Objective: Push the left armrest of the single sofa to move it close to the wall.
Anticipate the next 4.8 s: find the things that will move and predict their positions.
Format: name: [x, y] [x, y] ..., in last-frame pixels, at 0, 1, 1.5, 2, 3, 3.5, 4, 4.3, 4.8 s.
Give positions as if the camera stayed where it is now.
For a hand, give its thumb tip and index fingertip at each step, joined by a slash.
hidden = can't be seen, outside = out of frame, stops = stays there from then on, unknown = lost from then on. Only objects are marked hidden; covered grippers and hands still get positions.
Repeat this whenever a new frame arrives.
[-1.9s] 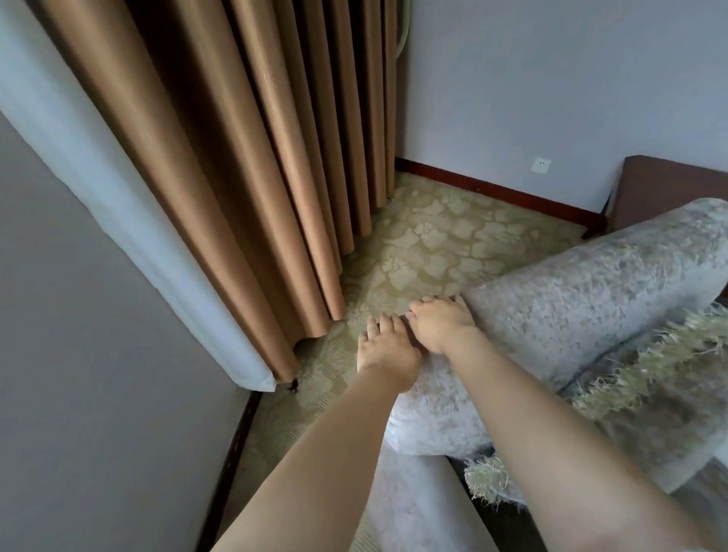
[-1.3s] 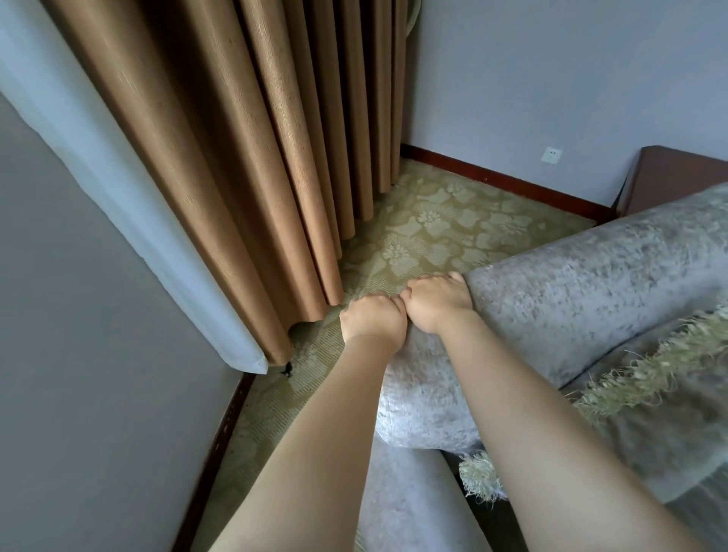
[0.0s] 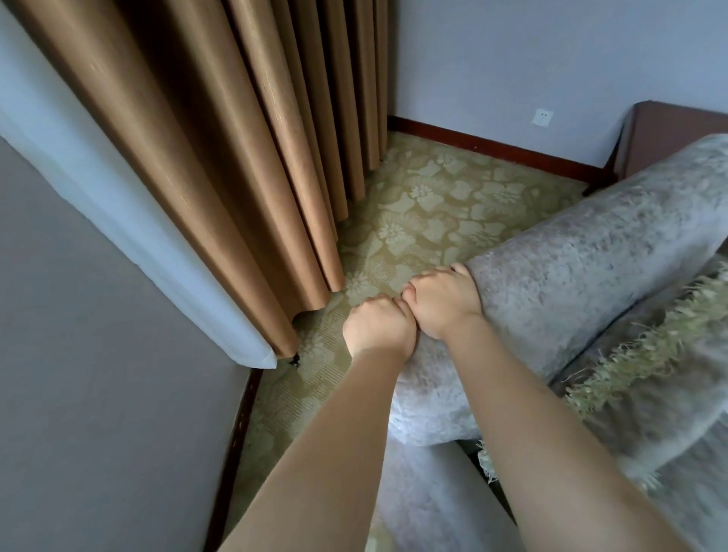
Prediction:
grey velvet single sofa: [557, 336] [544, 346] [544, 370] [522, 372] [480, 439] [465, 423] [461, 421] [465, 496] [505, 412]
left hand: [394, 290]/[387, 309] [357, 312]/[352, 331] [360, 315]/[351, 332] [309, 356]/[309, 372] [254, 406]/[254, 411] [235, 421]/[241, 438] [248, 407]/[243, 417] [255, 403]/[258, 399] [351, 261]/[340, 254]
right hand: [403, 282]/[415, 293] [371, 300]/[380, 309] [374, 300]/[380, 310] [325, 333]/[337, 344] [270, 379]/[289, 379] [259, 386]/[276, 391] [267, 382]/[284, 390] [282, 369]/[322, 323] [379, 263]/[459, 256]

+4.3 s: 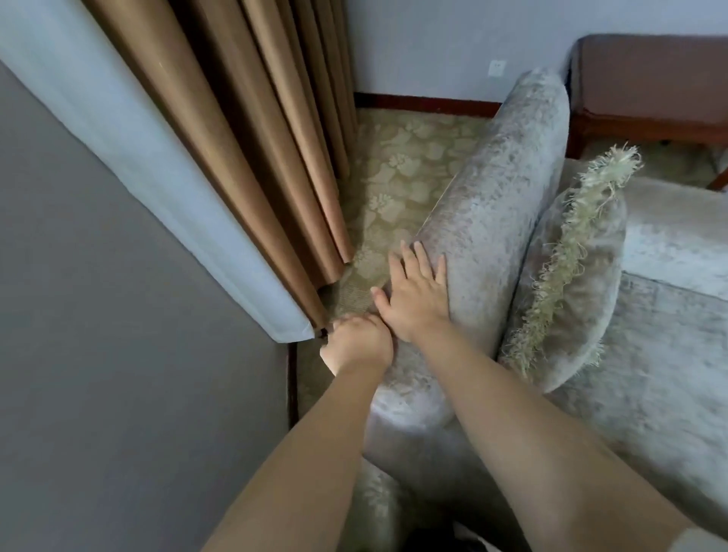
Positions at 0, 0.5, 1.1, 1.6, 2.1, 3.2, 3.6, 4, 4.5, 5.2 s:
grey velvet single sofa: [535, 341] [542, 271] [548, 250] [521, 227] [557, 188] [562, 161] [548, 168] [526, 158] [525, 171] [513, 218]
left hand: [361, 315]/[353, 320] [405, 193]/[387, 195] [507, 162]/[527, 144] [517, 167]/[539, 154] [550, 116]/[561, 98] [542, 74]/[533, 90] [519, 67]/[511, 84] [488, 64]/[481, 80] [503, 68]/[496, 75] [494, 210]/[517, 208]
right hand: [373, 286]/[393, 248] [419, 197]/[485, 175] [442, 187]/[501, 176] [441, 184]/[508, 195] [478, 148]/[498, 202] [559, 87]/[550, 103] [535, 85]/[531, 102] [503, 77]/[494, 96] [509, 79]/[509, 94] [498, 216]/[495, 232]

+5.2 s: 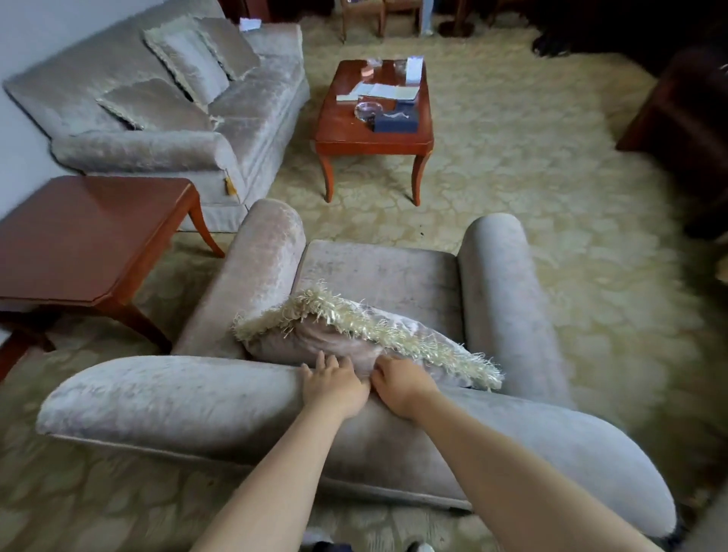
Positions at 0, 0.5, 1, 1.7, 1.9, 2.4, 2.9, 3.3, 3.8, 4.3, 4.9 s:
grey velvet single sofa: [370, 353] [371, 355] [384, 362] [442, 343] [439, 341] [456, 332] [453, 321] [459, 335] [468, 361] [477, 353] [493, 350]
left hand: [362, 371]/[342, 351] [454, 393]/[431, 366] [448, 389]/[427, 379] [373, 407]/[314, 465] [364, 419]/[313, 470] [491, 479]/[461, 517] [505, 486]/[481, 499] [616, 509]/[614, 529] [639, 533]/[616, 523] [657, 503]/[636, 498] [663, 492]/[646, 483]
right hand: [375, 366]/[381, 371] [491, 380]/[492, 384] [465, 388]/[471, 395] [436, 446]/[403, 401] [435, 443]/[403, 402] [439, 439]/[406, 404] [503, 518]/[476, 524] [624, 533]/[586, 530] [603, 545]/[566, 532] [616, 511]/[581, 512] [630, 503]/[596, 501]

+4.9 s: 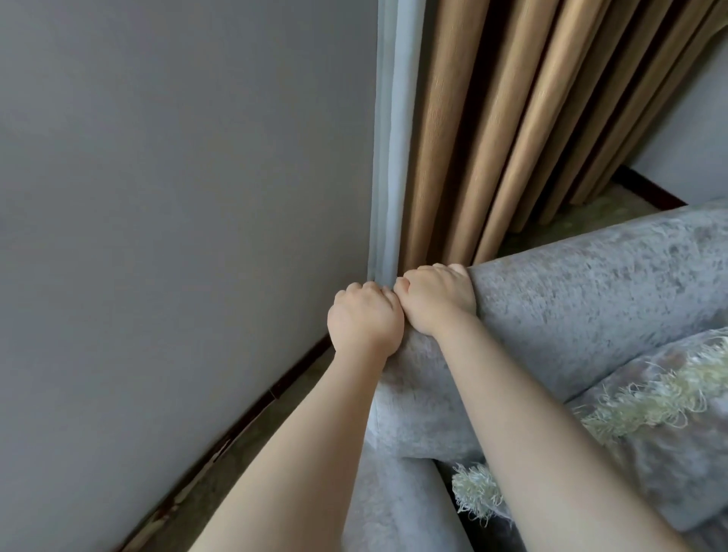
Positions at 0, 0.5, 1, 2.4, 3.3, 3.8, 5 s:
grey velvet single sofa: [557, 376] [549, 404] [574, 405] [578, 397] [640, 333] [721, 297] outside
left hand: [381, 282]/[376, 305] [379, 285]/[374, 307] [367, 307]/[361, 336] [477, 262]/[486, 241] [593, 243]/[677, 239] [667, 226]/outside [708, 202]/outside
right hand: [403, 271]/[408, 288] [407, 274]/[403, 284] [393, 295]/[394, 304] [413, 295]/[500, 286] [582, 230]/[670, 265] [627, 227]/[626, 293] outside

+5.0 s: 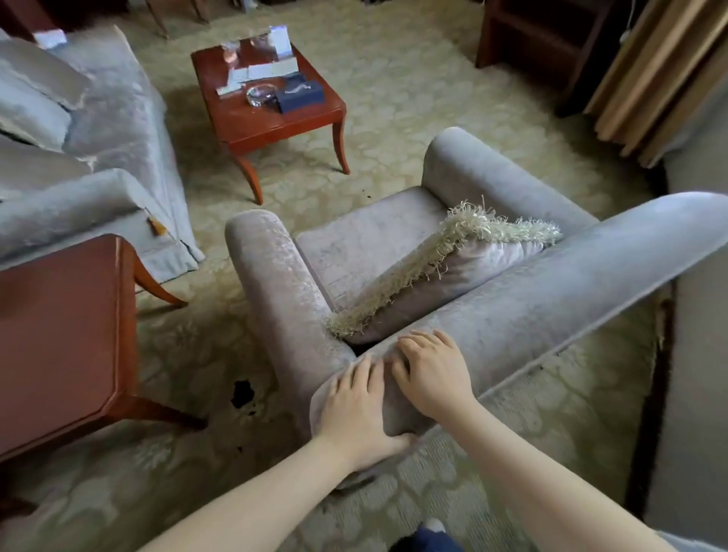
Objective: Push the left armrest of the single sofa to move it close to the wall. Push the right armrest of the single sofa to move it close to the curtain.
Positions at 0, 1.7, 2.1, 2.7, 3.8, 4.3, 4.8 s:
grey velvet single sofa: [427, 290] [402, 241] [400, 247] [383, 259] [367, 252] [350, 248] [348, 242]
right hand: [396, 360]/[401, 358] [432, 346]/[436, 425] [425, 349]/[429, 425] [353, 438]/[350, 458] [314, 418]/[308, 443] [274, 394]/[268, 419] [277, 396]/[270, 416]

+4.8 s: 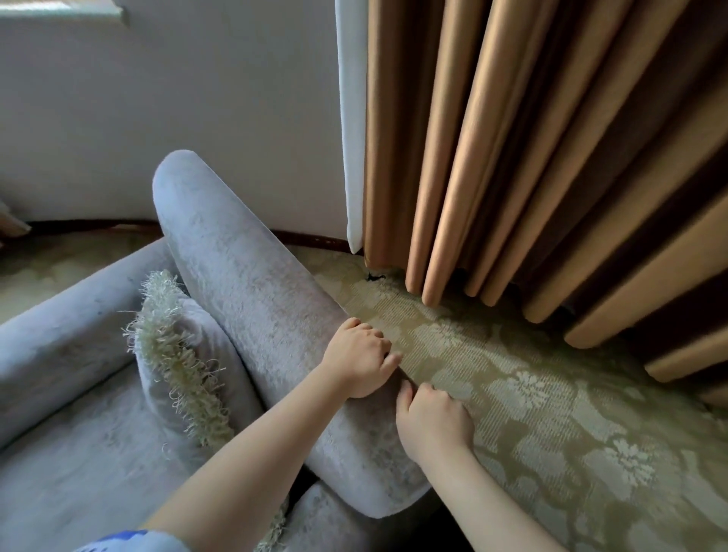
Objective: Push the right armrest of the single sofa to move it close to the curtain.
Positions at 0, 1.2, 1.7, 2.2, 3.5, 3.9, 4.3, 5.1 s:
grey velvet single sofa: [199, 381] [222, 345] [193, 305] [175, 256] [102, 204] [119, 212] [131, 230] [146, 252]
left hand: [400, 344]/[375, 360] [313, 275]/[246, 286] [223, 203]/[180, 219] [191, 187]/[191, 209] [174, 192]/[229, 185] [178, 189]/[229, 183] [185, 189]/[224, 189] [198, 162]/[198, 169]
right hand: [403, 377]/[419, 394] [271, 218]/[273, 213] [213, 181]/[201, 179] [172, 189]/[163, 195] [128, 183]/[123, 198] [185, 188]/[193, 201] [223, 179]/[234, 190] [217, 171]/[227, 193]

